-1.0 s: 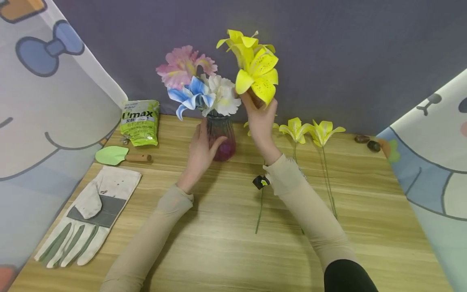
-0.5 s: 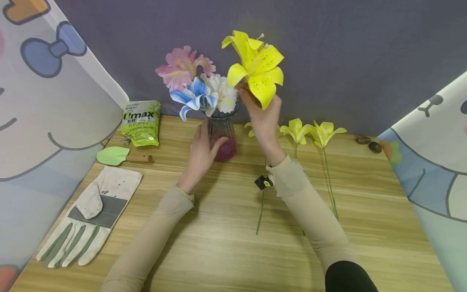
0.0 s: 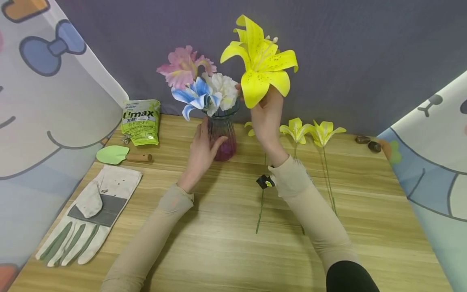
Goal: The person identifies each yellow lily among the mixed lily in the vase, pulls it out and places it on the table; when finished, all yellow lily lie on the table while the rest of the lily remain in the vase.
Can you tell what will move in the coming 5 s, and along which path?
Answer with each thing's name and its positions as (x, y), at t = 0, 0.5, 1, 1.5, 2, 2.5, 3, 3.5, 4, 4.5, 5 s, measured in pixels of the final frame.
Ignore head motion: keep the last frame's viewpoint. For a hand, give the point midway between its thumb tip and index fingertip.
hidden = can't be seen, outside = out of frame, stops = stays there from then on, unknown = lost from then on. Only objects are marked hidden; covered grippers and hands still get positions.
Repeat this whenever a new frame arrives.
yellow lily with green stem: (259, 69) (273, 53) (339, 16) (438, 1) (375, 78) (370, 131) (352, 142) (352, 142) (344, 138) stops
yellow lily with green stem: (241, 36) (241, 36) (241, 36) (241, 36) (241, 36) (241, 36) (241, 36) (241, 36) (241, 36) (241, 36) (245, 47)
right hand: (242, 79) (250, 68) (295, 46) (367, 36) (369, 110) (376, 154) (362, 161) (365, 157) (328, 129) (265, 83) (242, 73)

